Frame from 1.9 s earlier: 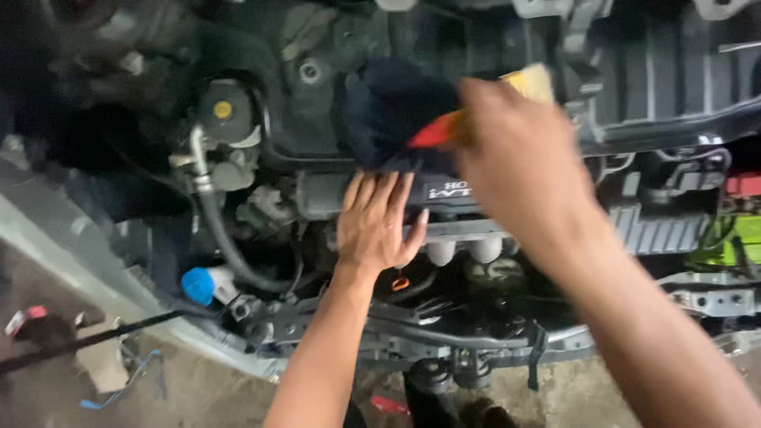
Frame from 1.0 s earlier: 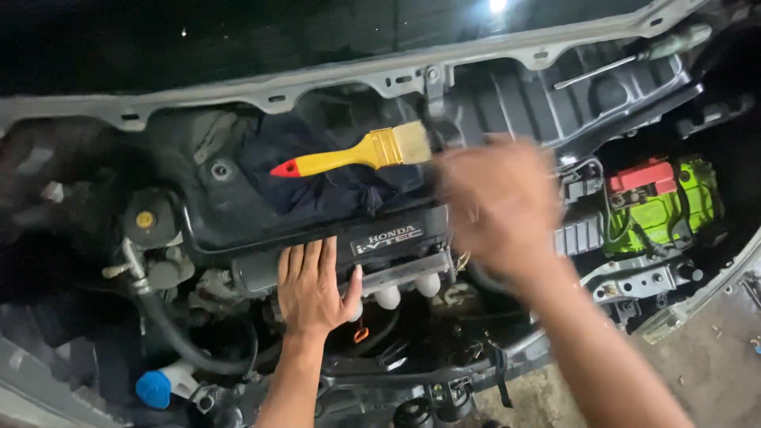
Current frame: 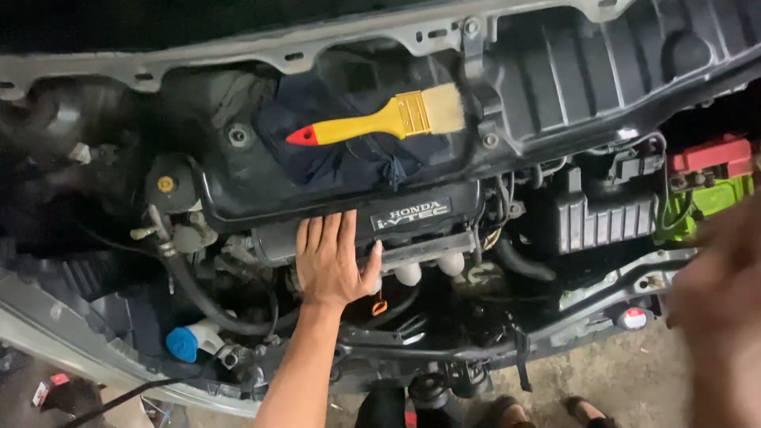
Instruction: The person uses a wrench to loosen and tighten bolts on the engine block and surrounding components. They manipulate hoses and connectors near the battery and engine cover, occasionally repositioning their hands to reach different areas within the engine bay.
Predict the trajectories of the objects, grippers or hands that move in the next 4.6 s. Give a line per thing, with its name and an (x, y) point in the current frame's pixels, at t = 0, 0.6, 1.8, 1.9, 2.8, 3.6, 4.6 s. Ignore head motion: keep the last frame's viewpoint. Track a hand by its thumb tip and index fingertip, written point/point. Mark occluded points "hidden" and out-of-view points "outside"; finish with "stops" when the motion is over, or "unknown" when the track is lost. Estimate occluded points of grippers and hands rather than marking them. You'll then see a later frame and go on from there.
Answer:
dark-handled screwdriver: (624, 178) (493, 364) (609, 291) (628, 288) (588, 230) (586, 210) (577, 214)
left hand: (378, 244)/(352, 206) (383, 246)/(357, 199) (572, 232)/(567, 242) (558, 217)/(553, 232) (515, 208)/(513, 168) (513, 206)/(506, 170) (515, 208)/(507, 170)
right hand: (691, 292)/(683, 310) (474, 362)/(475, 321) (591, 323)/(575, 296) (606, 322)/(602, 287) (570, 265)/(571, 231) (563, 244)/(561, 215) (549, 241)/(545, 220)

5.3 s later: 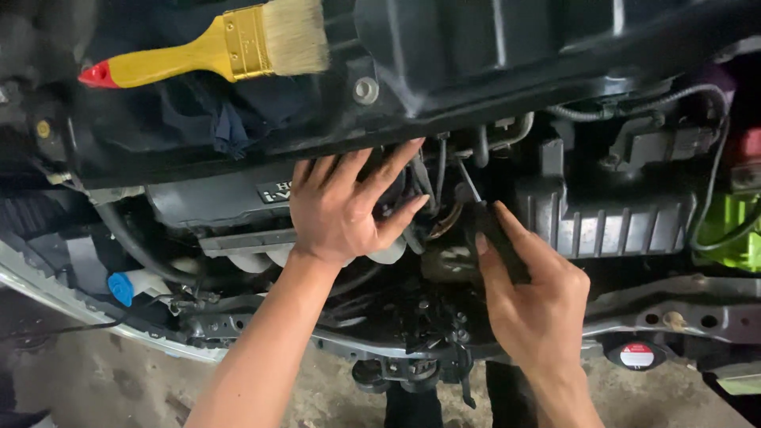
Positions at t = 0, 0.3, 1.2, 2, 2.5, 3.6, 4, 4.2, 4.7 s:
dark-handled screwdriver: (484, 210) (483, 208) (531, 271) (562, 229) (582, 227) (647, 255) (612, 246) (586, 221) (612, 246)
left hand: (426, 193)/(418, 140) (426, 196)/(420, 139) (423, 192)/(412, 141) (428, 192)/(422, 138) (503, 153)/(499, 111) (495, 160)/(469, 110) (485, 173)/(492, 148) (475, 188)/(485, 167) (458, 196)/(477, 166)
right hand: (485, 243)/(498, 206) (486, 242)/(496, 202) (536, 314)/(558, 276) (570, 273)/(586, 225) (588, 272)/(599, 221) (652, 307)/(669, 255) (622, 296)/(628, 245) (593, 269)/(603, 218) (622, 291)/(627, 243)

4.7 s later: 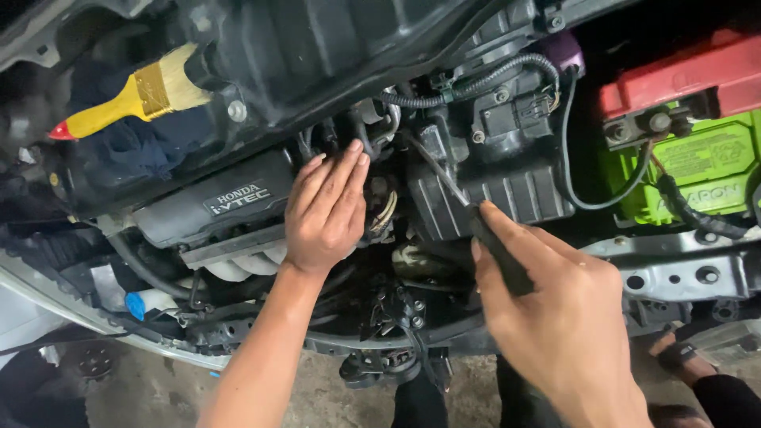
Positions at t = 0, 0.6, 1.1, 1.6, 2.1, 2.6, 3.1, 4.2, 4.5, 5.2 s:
dark-handled screwdriver: (470, 209) (442, 202) (432, 194) (407, 170) (407, 178) (398, 213) hidden (446, 241) (425, 251) (422, 254)
left hand: (353, 185)/(365, 157) (348, 183)/(362, 157) (339, 186)/(358, 159) (343, 198)/(361, 161) (337, 192)/(359, 159) (337, 192)/(359, 159) (347, 190)/(364, 161) (344, 196)/(353, 171) (370, 204)/(357, 185) (371, 188)/(368, 184)
right hand: (482, 249)/(483, 205) (469, 257)/(454, 203) (480, 229)/(438, 195) (426, 191)/(417, 171) (430, 215)/(418, 175) (392, 264)/(409, 211) (408, 201)/(421, 241) (459, 292)/(471, 240) (449, 306)/(442, 253) (423, 289)/(435, 251)

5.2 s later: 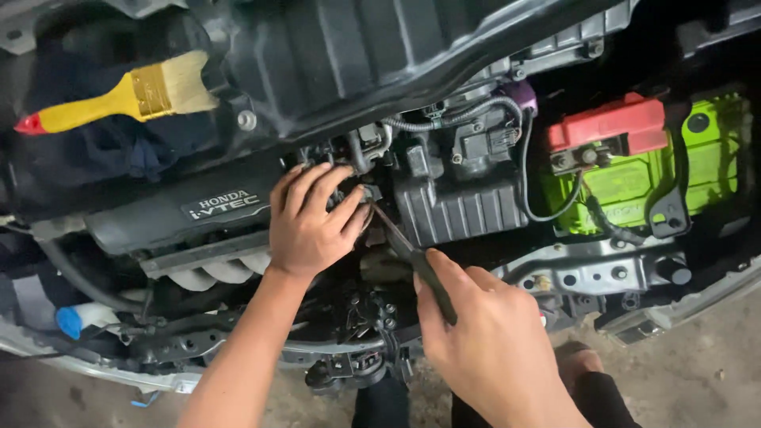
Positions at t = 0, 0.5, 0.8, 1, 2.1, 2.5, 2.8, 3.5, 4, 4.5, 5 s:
dark-handled screwdriver: (417, 256) (419, 266) (414, 266) (431, 261) (620, 206) (577, 199) (626, 220) (677, 117) (613, 102) (615, 81) hidden
left hand: (365, 198)/(361, 194) (359, 202)/(354, 192) (358, 201)/(353, 189) (361, 201)/(357, 189) (483, 164)/(464, 106) (473, 162)/(462, 108) (473, 162)/(466, 106) (482, 166)/(499, 126) (485, 166)/(502, 126) (486, 169)/(505, 126) (484, 170)/(496, 137)
right hand: (420, 286)/(428, 253) (430, 302)/(433, 262) (424, 300)/(425, 266) (452, 280)/(450, 268) (644, 247)/(656, 207) (590, 238)/(603, 197) (642, 263)/(661, 225) (705, 161)/(702, 110) (634, 136)/(610, 126) (676, 91)/(616, 75) (595, 97)/(603, 125)

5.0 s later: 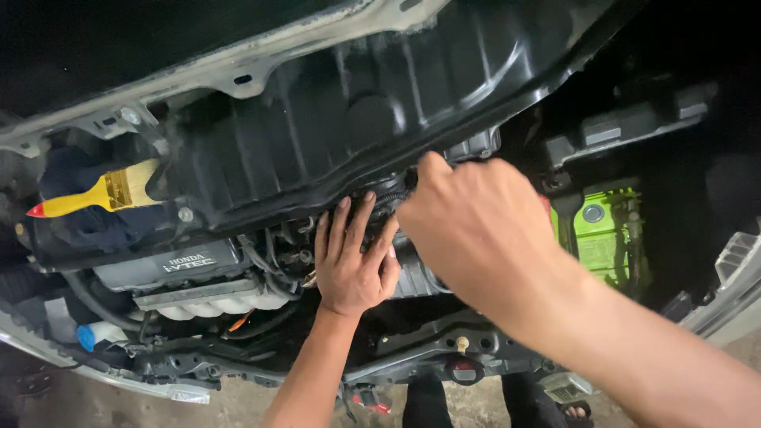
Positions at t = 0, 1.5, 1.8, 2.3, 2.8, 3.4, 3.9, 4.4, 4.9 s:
dark-handled screwdriver: hidden (464, 185) (459, 181) (531, 238) (522, 229) (511, 215) (505, 199) (506, 197) (502, 192)
left hand: (387, 246)/(395, 219) (386, 244)/(399, 213) (386, 247)/(398, 214) (386, 245)/(379, 205) (386, 248)/(372, 211) (405, 252)/(389, 217) (431, 252)/(393, 215) (414, 242)/(393, 213) (413, 241)/(391, 214)
right hand: (448, 206)/(456, 230) (483, 210)/(451, 187) (472, 217)/(435, 177) (558, 273)/(545, 224) (537, 260)/(533, 218) (525, 241)/(521, 198) (518, 218)/(504, 188) (518, 216)/(500, 186) (506, 207)/(500, 180)

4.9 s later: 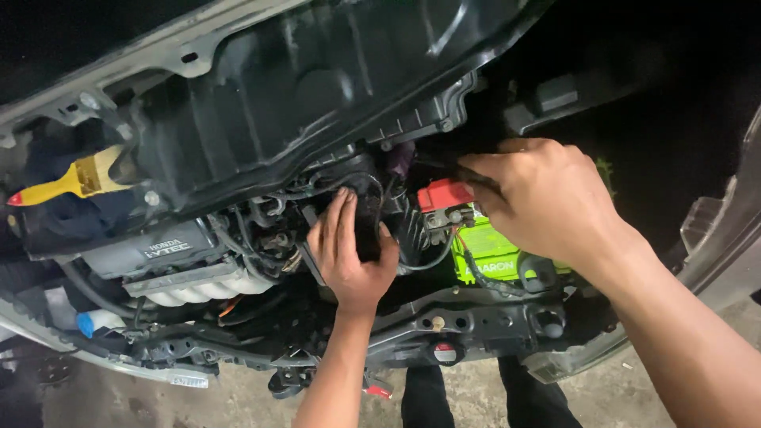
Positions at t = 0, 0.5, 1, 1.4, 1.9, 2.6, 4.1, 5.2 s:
dark-handled screwdriver: (464, 172) (461, 169) (462, 151) (460, 150) (457, 149) (451, 147) (393, 215) (394, 253)
left hand: (377, 225)/(353, 198) (378, 226)/(352, 198) (377, 226)/(352, 196) (377, 223)/(352, 193) (379, 226)/(352, 197) (375, 226)/(350, 198) (379, 229)/(350, 199) (386, 238)/(396, 218)
right hand: (466, 187)/(463, 160) (475, 186)/(464, 170) (467, 197)/(464, 169) (448, 193)/(469, 184) (440, 190)/(450, 147) (437, 200)/(434, 166) (382, 233)/(380, 196) (370, 272)/(377, 235)

